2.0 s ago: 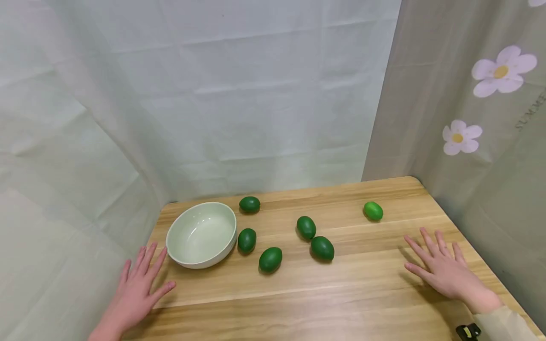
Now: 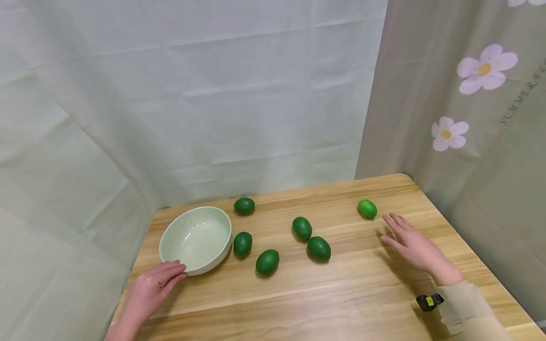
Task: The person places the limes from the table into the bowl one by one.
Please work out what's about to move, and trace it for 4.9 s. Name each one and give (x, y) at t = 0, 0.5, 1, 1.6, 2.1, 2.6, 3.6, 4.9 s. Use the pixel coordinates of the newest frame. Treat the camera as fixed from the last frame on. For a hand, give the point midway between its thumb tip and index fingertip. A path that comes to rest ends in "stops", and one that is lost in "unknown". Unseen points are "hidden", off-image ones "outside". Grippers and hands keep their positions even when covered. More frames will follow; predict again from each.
right hand: (375, 227) (371, 225) (366, 214) (360, 207) stops

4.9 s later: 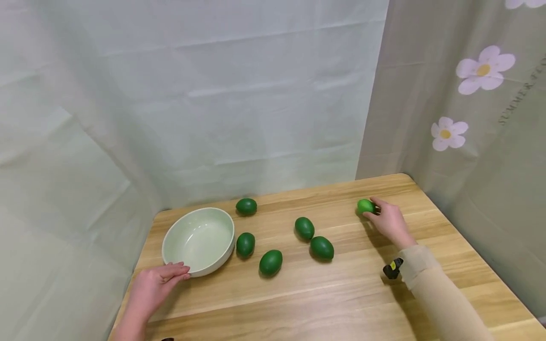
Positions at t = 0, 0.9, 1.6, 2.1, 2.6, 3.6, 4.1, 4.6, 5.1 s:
small bright green lime: (367, 207) (330, 199) (271, 212) (235, 223) (218, 232) (208, 242) (206, 249) (203, 247) (197, 251)
right hand: (359, 205) (322, 199) (262, 211) (225, 223) (206, 233) (197, 245) (194, 250) (189, 247) (185, 248)

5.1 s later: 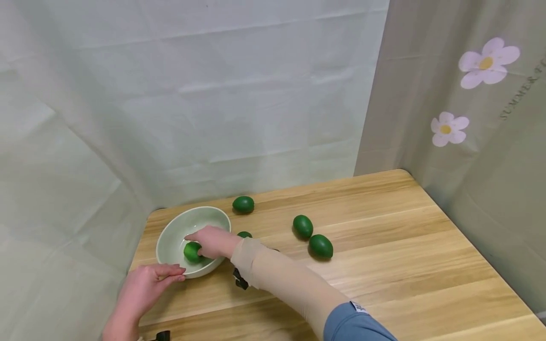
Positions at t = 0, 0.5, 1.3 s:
right hand: (181, 248) (179, 245) (211, 232)

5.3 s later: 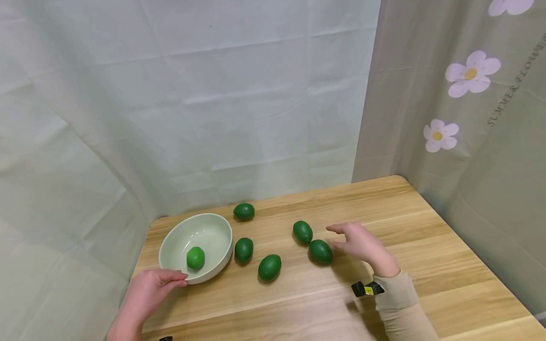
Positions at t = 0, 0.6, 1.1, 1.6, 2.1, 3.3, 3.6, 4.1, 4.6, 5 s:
right hand: (320, 237) (315, 242) (312, 245) (311, 248) (310, 247) (309, 252) stops

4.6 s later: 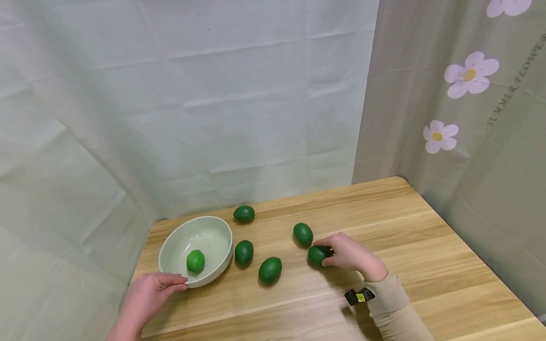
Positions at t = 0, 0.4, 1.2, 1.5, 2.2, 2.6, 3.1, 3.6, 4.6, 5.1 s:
dark green lime: (320, 256) (320, 255) (319, 256) (321, 255) (323, 254) (326, 252) (327, 249) (327, 248) (324, 246) (319, 240)
right hand: (309, 258) (309, 257) (308, 257) (309, 257) (312, 255) (314, 252) (316, 250) (316, 248) (313, 246) (308, 241)

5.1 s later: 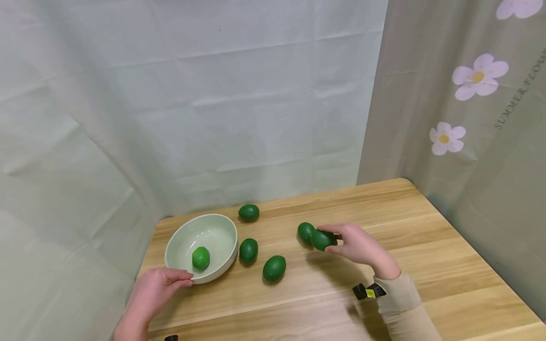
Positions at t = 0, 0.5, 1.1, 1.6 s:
dark green lime: (323, 240) (311, 233) (288, 231) (269, 230)
right hand: (313, 240) (300, 233) (276, 232) (255, 232)

